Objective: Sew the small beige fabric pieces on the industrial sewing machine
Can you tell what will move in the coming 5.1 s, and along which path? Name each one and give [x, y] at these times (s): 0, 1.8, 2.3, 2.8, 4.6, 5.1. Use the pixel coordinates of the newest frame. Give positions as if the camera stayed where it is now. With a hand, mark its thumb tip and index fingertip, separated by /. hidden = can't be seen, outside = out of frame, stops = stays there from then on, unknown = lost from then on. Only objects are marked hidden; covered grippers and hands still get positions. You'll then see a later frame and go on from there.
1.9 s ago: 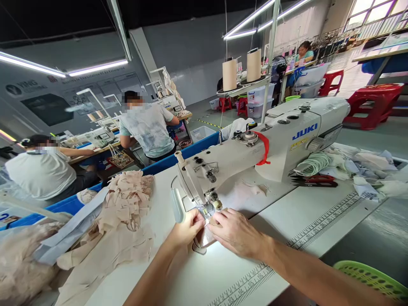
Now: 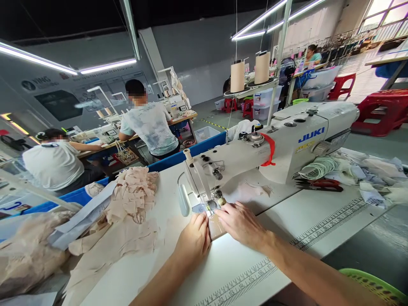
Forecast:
sheer beige fabric panel: [175, 238] hidden [168, 281] [141, 288] [183, 261] [183, 260]
small pale fabric piece: [211, 223] [201, 218] [185, 246] hidden [208, 232] [211, 230]
right hand: [222, 216]/[221, 219] [214, 219]/[209, 216] unknown

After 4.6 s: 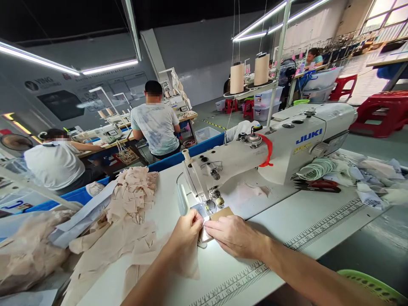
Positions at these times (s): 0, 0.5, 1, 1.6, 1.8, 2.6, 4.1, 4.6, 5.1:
sheer beige fabric panel: [182, 259] [182, 259] [151, 260] [150, 260] [152, 260] [153, 254] outside outside hidden
small pale fabric piece: [206, 231] [209, 229] [208, 224] [208, 216] [208, 215] [208, 214] hidden hidden hidden
left hand: [202, 219]/[200, 223] [202, 219]/[200, 223] [202, 226]/[209, 223] [205, 228]/[211, 218] [205, 227]/[210, 217] [204, 226]/[210, 218] outside unknown
right hand: [218, 237]/[213, 237] [222, 224]/[218, 227] [218, 229]/[215, 229] [224, 209]/[225, 216] [225, 210]/[225, 216] [217, 201]/[221, 208] outside outside [255, 192]/[253, 194]

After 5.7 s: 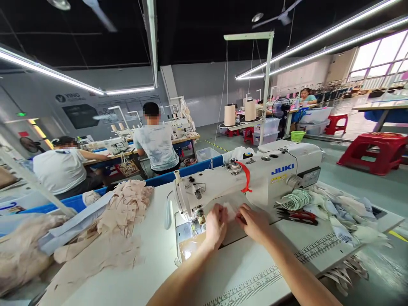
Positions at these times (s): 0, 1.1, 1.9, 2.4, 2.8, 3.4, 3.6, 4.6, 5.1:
sheer beige fabric panel: [105, 253] [84, 271] [154, 260] [156, 260] [147, 259] [143, 260] [142, 257] [147, 251] [149, 247]
small pale fabric piece: [232, 217] [186, 249] [186, 250] [190, 248] [187, 250] [190, 241] [190, 236] [190, 232] [189, 231]
left hand: [224, 209]/[224, 216] [122, 235]/[120, 242] [185, 241]/[182, 243] [183, 239]/[181, 242] [182, 238]/[182, 241] [183, 251]/[191, 245] [185, 245]/[191, 238] [184, 242]/[192, 235] [179, 237]/[186, 235]
right hand: [238, 216]/[238, 218] [225, 223]/[225, 222] [191, 253]/[192, 254] [198, 246]/[198, 252] [193, 249]/[190, 248] [197, 239]/[194, 241] [204, 231]/[202, 237] [199, 218]/[203, 229] [200, 225]/[200, 233]

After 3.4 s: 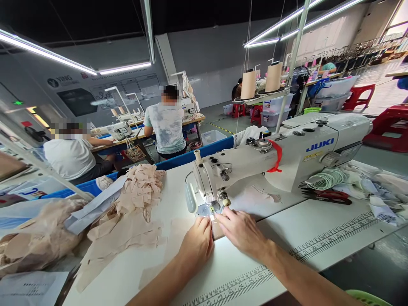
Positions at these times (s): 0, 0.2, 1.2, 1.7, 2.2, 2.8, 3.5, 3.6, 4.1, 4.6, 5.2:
sheer beige fabric panel: [172, 245] [171, 242] [174, 235] [175, 231] [173, 249] [130, 298] outside [139, 299] [180, 261] [160, 255] [152, 260]
small pale fabric piece: [213, 223] [212, 218] [212, 214] [209, 213] [206, 234] [206, 239] [205, 239] [206, 237] [210, 228] [214, 228] [213, 224]
left hand: [209, 233]/[216, 227] [210, 227]/[215, 220] [209, 224]/[215, 217] [201, 219]/[208, 217] [199, 237]/[194, 241] [142, 242]/[148, 242] [155, 252]/[152, 266] [172, 251]/[168, 264] [207, 225]/[205, 228] [206, 223]/[204, 226] [205, 227]/[210, 231]
right hand: [222, 222]/[219, 223] [229, 214]/[226, 219] [222, 201]/[226, 211] [224, 207]/[224, 215] [210, 237]/[205, 234] [213, 229]/[215, 237] [223, 238]/[214, 243] unknown

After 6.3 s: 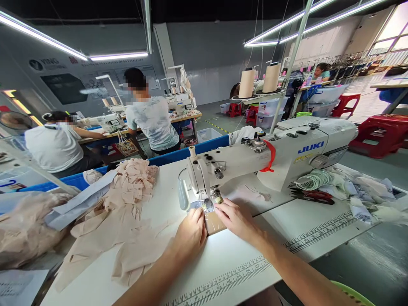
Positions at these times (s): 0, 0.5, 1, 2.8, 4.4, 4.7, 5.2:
sheer beige fabric panel: hidden hidden hidden [107, 242] [103, 252] [110, 244] [158, 249]
right hand: [218, 208]/[216, 212] [215, 198]/[219, 208] [217, 199]/[220, 210] [256, 197]/[252, 198] [249, 195]/[250, 195] [247, 199]/[244, 198] [209, 245]/[206, 239]

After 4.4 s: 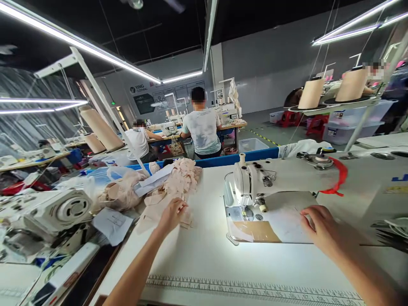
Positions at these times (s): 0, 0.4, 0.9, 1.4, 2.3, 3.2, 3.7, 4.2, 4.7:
sheer beige fabric panel: [167, 218] [171, 214] [206, 229] [219, 229] [219, 229] [211, 222] [211, 221] [211, 220] [206, 224]
small pale fabric piece: [242, 232] [242, 232] [240, 232] [241, 232] [240, 233] [244, 225] [244, 223] [243, 220] [236, 219]
left hand: [186, 209]/[189, 211] [188, 204]/[186, 207] [221, 217]/[217, 221] [242, 223]/[237, 224] [240, 220]/[239, 222] [243, 226]/[247, 228] [243, 226]/[247, 230] [241, 223]/[245, 226] [225, 212]/[226, 217]
right hand: [302, 215]/[303, 217] [299, 219]/[295, 217] [248, 247]/[245, 241] [249, 237]/[250, 236] [253, 235]/[253, 236] [262, 222]/[257, 225] [259, 210]/[260, 217] [259, 208]/[262, 218] [256, 219]/[251, 221]

